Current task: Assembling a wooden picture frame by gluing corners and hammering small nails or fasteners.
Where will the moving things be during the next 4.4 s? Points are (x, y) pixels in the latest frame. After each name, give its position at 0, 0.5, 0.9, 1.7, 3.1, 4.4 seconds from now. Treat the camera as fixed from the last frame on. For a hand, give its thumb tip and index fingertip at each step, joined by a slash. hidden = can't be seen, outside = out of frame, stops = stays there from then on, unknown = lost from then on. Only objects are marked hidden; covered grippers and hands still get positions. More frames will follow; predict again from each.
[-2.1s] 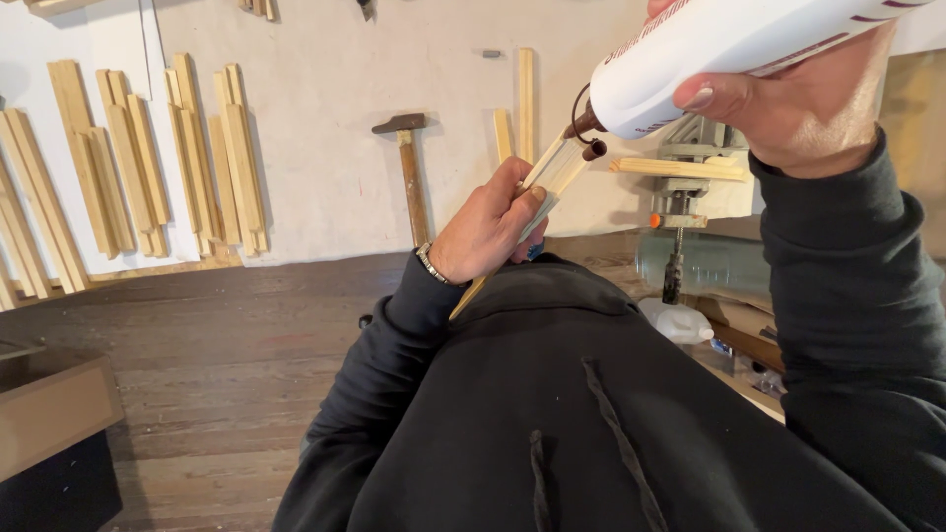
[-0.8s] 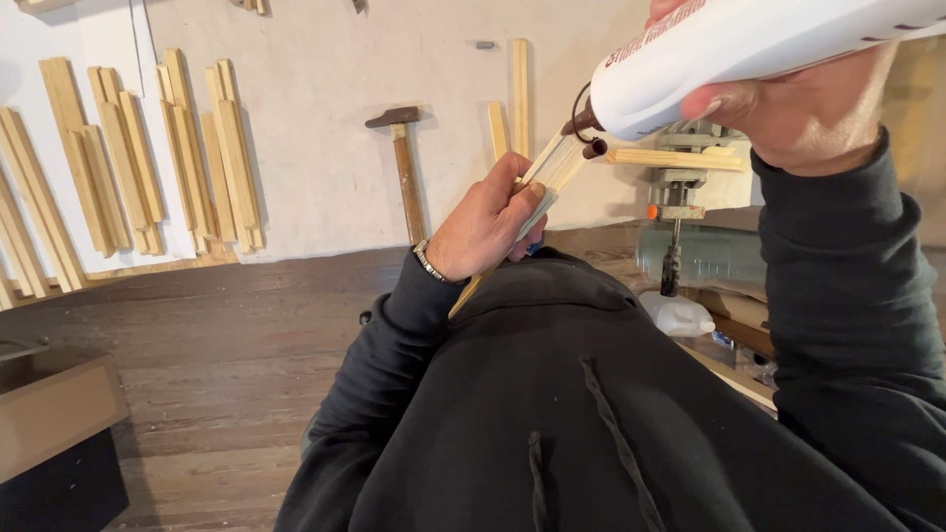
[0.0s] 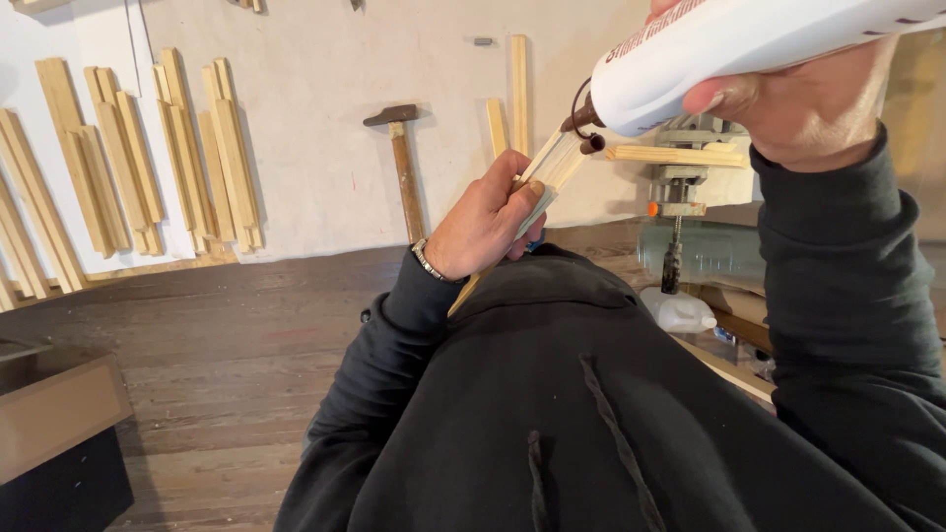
white glue bottle: (727, 47) (733, 44) (735, 46) (736, 51) (743, 74) (748, 104)
right hand: (687, 115)/(695, 37) (708, 104)/(709, 38) (705, 112)/(710, 37) (709, 123)/(709, 44) (730, 137)/(738, 50) (735, 166)/(763, 61)

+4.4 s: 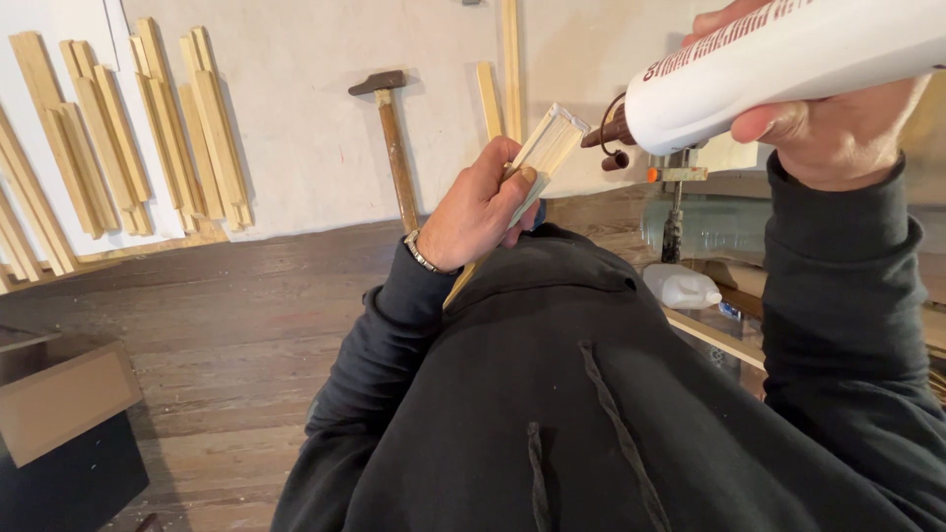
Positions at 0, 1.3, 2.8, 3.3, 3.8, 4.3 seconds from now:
white glue bottle: (761, 66) (262, 20) (357, 43) stops
mitred wooden frame strip: (537, 177) (362, 299) (628, 182) (718, 171) (757, 127) (797, 83)
mitred wooden frame strip: (523, 157) (346, 277) (622, 147) (715, 151) (623, 108) (591, 127)
left hand: (529, 171)/(529, 176) (353, 289)/(360, 281) (629, 166)/(627, 160) (715, 161)/(713, 160) (633, 115)/(635, 114) (596, 133)/(601, 133)
right hand: (745, 137)/(777, 20) outside/(254, 17) (722, 170)/(715, 145) (730, 186)/(719, 166) unknown

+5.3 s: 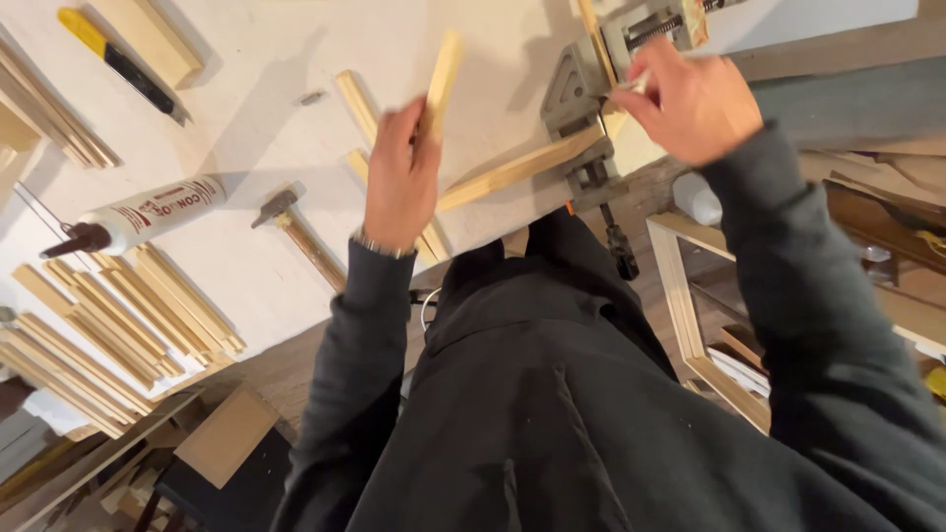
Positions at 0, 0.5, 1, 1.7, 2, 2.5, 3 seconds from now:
short thin wooden strip: (361, 167) (361, 167) (361, 167) (361, 167) (387, 205) (362, 202) (444, 175)
right hand: (617, 96)/(644, 78) (684, 250)/(697, 244) (678, 234)/(690, 231) (621, 245)/(635, 241) (616, 257)/(630, 253) (636, 247)/(649, 244) (634, 234)/(647, 229)

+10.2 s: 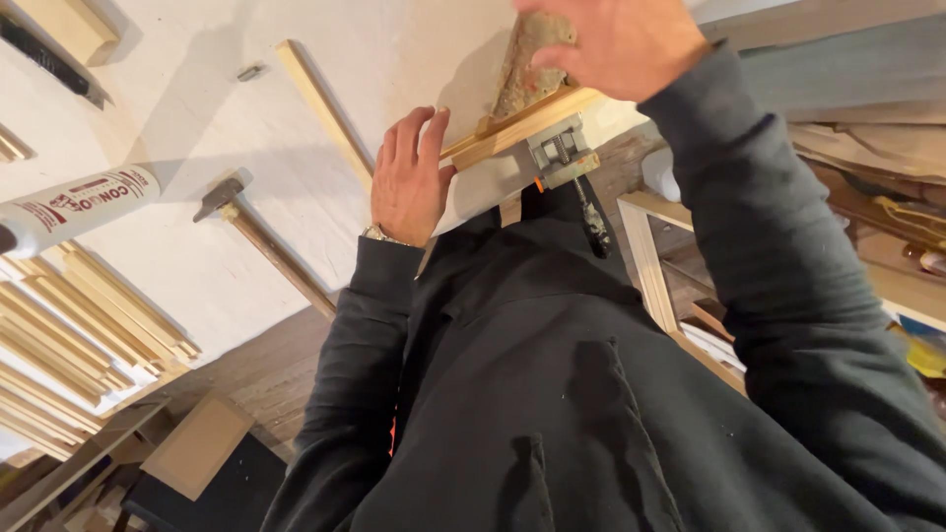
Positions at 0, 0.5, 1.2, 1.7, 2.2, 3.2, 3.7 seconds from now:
mottled triangular slab: (532, 71) (532, 71) (567, 47) (565, 38) (565, 34) (572, 45) (575, 49)
black clamp screw handle: (594, 226) (594, 226) (614, 223) (602, 226) (598, 232) (605, 221) (604, 213)
left hand: (450, 174)/(443, 109) (555, 122)/(548, 51) (598, 70)/(550, 8) (584, 65)/(547, 1) (584, 70)/outside (598, 103)/(592, 4) (598, 106)/(594, 4)
right hand: (531, 65)/(530, 8) (620, 210)/(635, 185) (597, 224)/(622, 208) (613, 213)/(599, 216) (611, 214)/(587, 227) (604, 199)/(592, 229) (575, 207)/(594, 216)

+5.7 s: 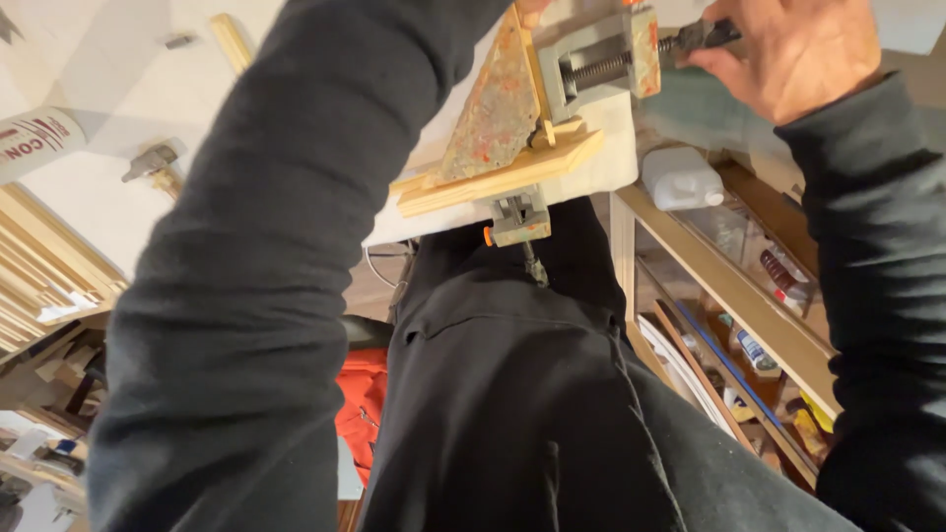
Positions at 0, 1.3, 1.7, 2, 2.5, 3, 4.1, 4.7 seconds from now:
short thin wooden strip: (436, 179) hidden hidden hidden hidden hidden (449, 150) (451, 158)
black clamp screw handle: (717, 34) (728, 19) (695, 15) outside (684, 12) hidden hidden hidden
right hand: (703, 66)/(731, 24) (708, 49)/outside (683, 33)/(717, 12) (672, 9)/outside (682, 29)/(717, 22) (692, 126)/(721, 97) (534, 239)/(550, 251) (474, 206)/(585, 157)

